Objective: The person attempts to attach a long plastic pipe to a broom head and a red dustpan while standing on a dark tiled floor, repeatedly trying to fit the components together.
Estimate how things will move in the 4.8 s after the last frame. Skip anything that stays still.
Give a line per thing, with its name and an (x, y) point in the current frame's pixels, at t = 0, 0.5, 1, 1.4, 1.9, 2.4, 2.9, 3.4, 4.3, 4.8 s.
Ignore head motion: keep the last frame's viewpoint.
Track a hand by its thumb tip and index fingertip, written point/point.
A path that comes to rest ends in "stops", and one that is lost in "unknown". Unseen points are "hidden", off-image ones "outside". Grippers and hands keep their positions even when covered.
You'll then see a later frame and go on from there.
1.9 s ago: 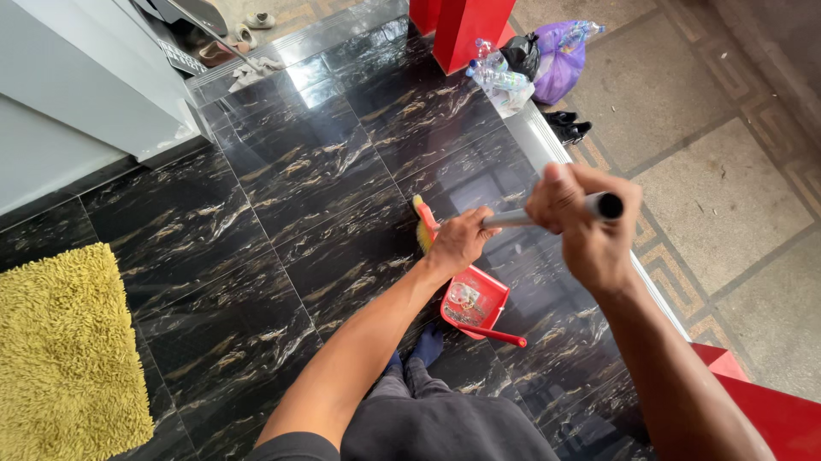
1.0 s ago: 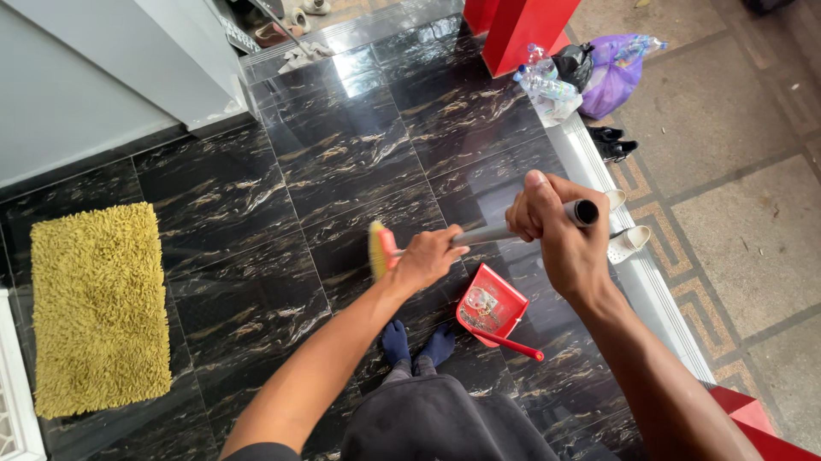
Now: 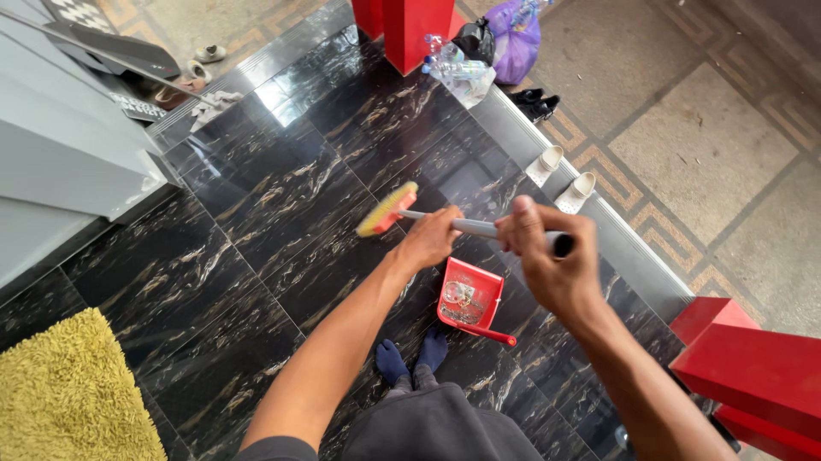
broom with gray handle and yellow bristles: (467, 225) (506, 236) (467, 248) (492, 221) (516, 191) (561, 236) (524, 192) (519, 255) (493, 304) (505, 343)
red long-handled dustpan: (470, 297) (470, 297) (470, 297) (470, 297) (470, 297) (470, 297) (470, 297) (479, 304) (494, 314) (509, 352)
left hand: (458, 230)/(458, 220) (503, 249)/(486, 235) (462, 264)/(457, 252) (487, 230)/(483, 222) (490, 200)/(500, 189) (545, 245)/(542, 236) (513, 204)/(507, 196) (510, 264)/(505, 256) (480, 312)/(473, 306) (497, 352)/(489, 347)
right hand: (519, 201)/(502, 234) (695, 186)/(656, 220) (523, 157)/(535, 208) (547, 172)/(561, 228) (657, 164)/(630, 201) (647, 191)/(617, 230) (499, 316)/(519, 323) (490, 342)/(507, 332) (557, 373)/(559, 364) (581, 395)/(580, 381)

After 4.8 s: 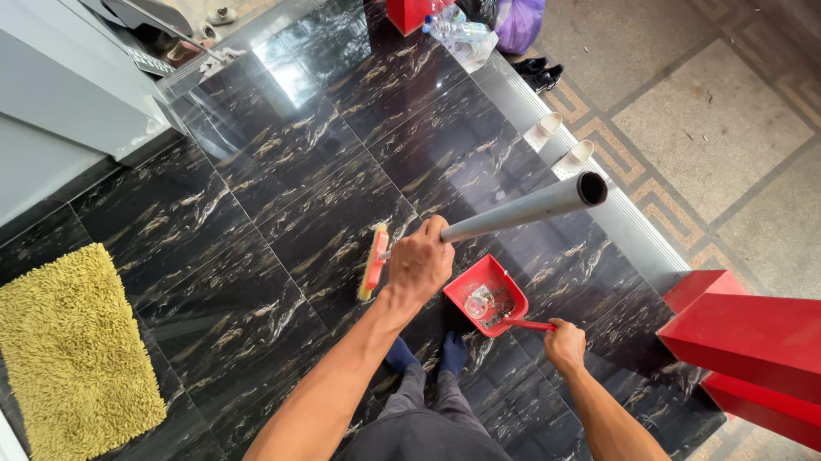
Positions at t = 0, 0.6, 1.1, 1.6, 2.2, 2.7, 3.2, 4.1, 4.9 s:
broom with gray handle and yellow bristles: (457, 232) (523, 274) (472, 273) (445, 298) (464, 283) (336, 275) (401, 263) (422, 248) (397, 200)
red long-handled dustpan: (486, 295) (502, 304) (487, 295) stops
left hand: (450, 241)/(441, 234) (515, 282)/(507, 278) (455, 271)/(447, 267) (441, 295)/(431, 289) (463, 272)/(456, 269) (343, 271)/(334, 267) (423, 254)/(413, 246) (440, 253)/(422, 250) (408, 207)/(397, 203)
right hand: (550, 327)/(550, 316) (539, 299)/(559, 292) (550, 184)/(563, 229) (489, 249)/(516, 279) (526, 289)/(554, 322) (361, 252)/(371, 282) (378, 239)/(412, 278) (440, 212)/(465, 239) (441, 148)/(464, 199)

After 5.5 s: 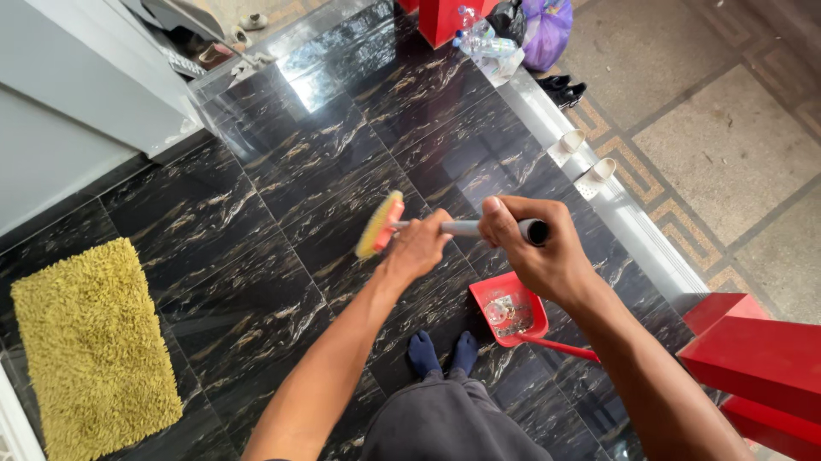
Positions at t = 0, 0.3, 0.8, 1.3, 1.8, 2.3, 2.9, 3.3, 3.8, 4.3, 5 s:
broom with gray handle and yellow bristles: (453, 228) (495, 225) (495, 177) (548, 205) (561, 175) (603, 218) (536, 212) (575, 219) (647, 213) (629, 281) (647, 339)
left hand: (449, 233)/(446, 227) (486, 234)/(486, 223) (481, 185)/(481, 173) (532, 225)/(529, 209) (545, 183)/(549, 177) (570, 239)/(578, 228) (520, 238)/(507, 224) (562, 235)/(551, 224) (607, 224)/(610, 216) (590, 286)/(600, 277) (613, 346)/(619, 335)
right hand: (487, 207)/(485, 239) (537, 196)/(535, 237) (526, 174)/(516, 194) (593, 160)/(586, 199) (596, 165)/(585, 195) (721, 150)/(678, 201) (627, 170)/(641, 201) (667, 170)/(664, 218) (777, 199)/(751, 237) (728, 273)/(708, 319) (779, 330)/(721, 372)

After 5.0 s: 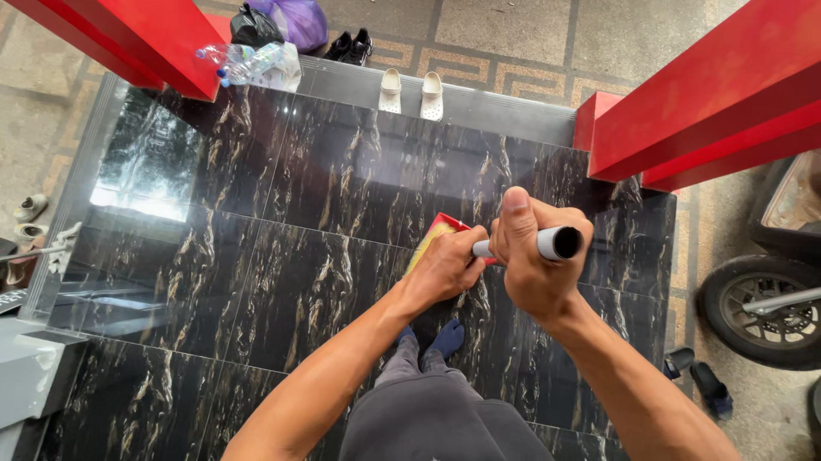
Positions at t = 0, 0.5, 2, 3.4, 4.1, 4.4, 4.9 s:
broom with gray handle and yellow bristles: (482, 248) (470, 244) (520, 262) (528, 265) (491, 236) (497, 244) (472, 238)
red long-handled dustpan: (452, 227) (452, 227) (452, 227) (452, 227) (452, 227) (452, 227) (493, 223)
left hand: (485, 259)/(482, 247) (461, 245)/(463, 235) (510, 267)/(509, 257) (515, 266)/(512, 257) (491, 240)/(479, 231) (494, 244)/(487, 234) (479, 225)/(467, 222)
right hand: (518, 193)/(518, 251) (533, 206)/(526, 259) (579, 227)/(572, 279) (591, 245)/(592, 291) (540, 235)/(535, 208) (505, 260)/(541, 247) (507, 272)/(515, 266)

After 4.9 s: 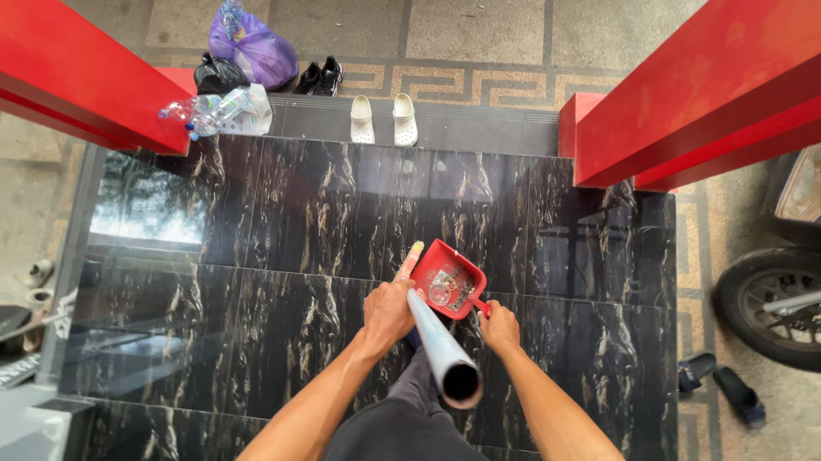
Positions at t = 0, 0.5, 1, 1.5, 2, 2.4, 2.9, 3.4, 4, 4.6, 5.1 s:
broom with gray handle and yellow bristles: (419, 306) (460, 303) (465, 305) (485, 328) (476, 340) (464, 341) (456, 353) (446, 353) (423, 332) (426, 271) (421, 307)
red long-handled dustpan: (448, 279) (470, 284) (476, 330) (477, 343) (473, 351) (461, 371) (456, 382) (446, 368) stops
left hand: (424, 292)/(415, 288) (457, 294)/(445, 293) (462, 293)/(452, 295) (478, 320)/(475, 314) (470, 335)/(470, 325) (459, 338)/(459, 330) (454, 347)/(458, 332) (442, 302)/(433, 295) (428, 321)/(422, 306) (433, 260)/(430, 244) (426, 304)/(421, 289)
right hand: (481, 314)/(491, 305) (489, 324)/(497, 317) (498, 364)/(511, 361) (491, 370)/(507, 369) (476, 392)/(488, 394) (477, 420)/(490, 423) (470, 448)/(482, 452) outside (462, 430)/(431, 456) (446, 372)/(420, 371) (447, 388)/(410, 398)

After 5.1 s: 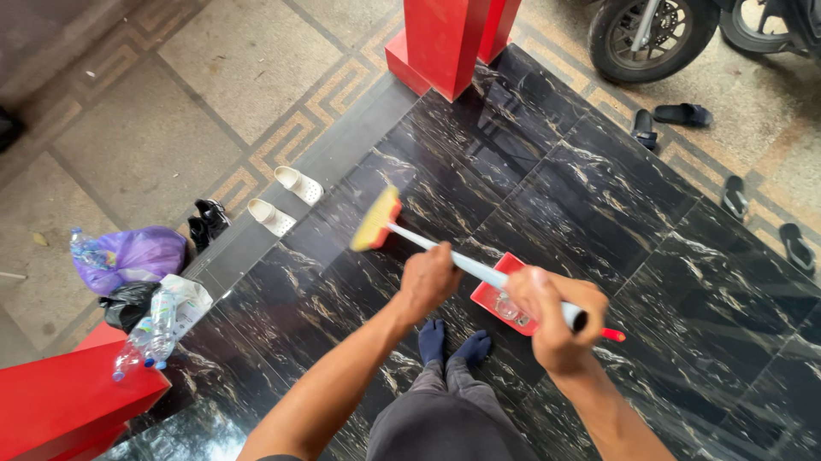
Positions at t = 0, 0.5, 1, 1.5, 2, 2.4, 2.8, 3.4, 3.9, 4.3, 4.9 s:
broom with gray handle and yellow bristles: (463, 262) (485, 240) (528, 259) (547, 216) (543, 230) (585, 225) (588, 235) (580, 230) (550, 301) (517, 311) (614, 367)
left hand: (460, 265)/(446, 261) (474, 241)/(465, 232) (510, 267)/(501, 253) (521, 222)/(513, 205) (522, 241)/(522, 224) (556, 232)/(563, 220) (565, 245)/(569, 233) (553, 231)/(558, 220) (528, 306)/(529, 289) (495, 312)/(493, 300) (563, 337)/(570, 324)
right hand: (544, 270)/(529, 307) (570, 275)/(561, 308) (609, 243)/(594, 295) (592, 290)/(601, 291) (598, 206)/(583, 243) (669, 211)/(642, 258) (657, 199)/(633, 239) (666, 217)/(638, 265) (628, 297)/(648, 349) (650, 335)/(632, 358) outside

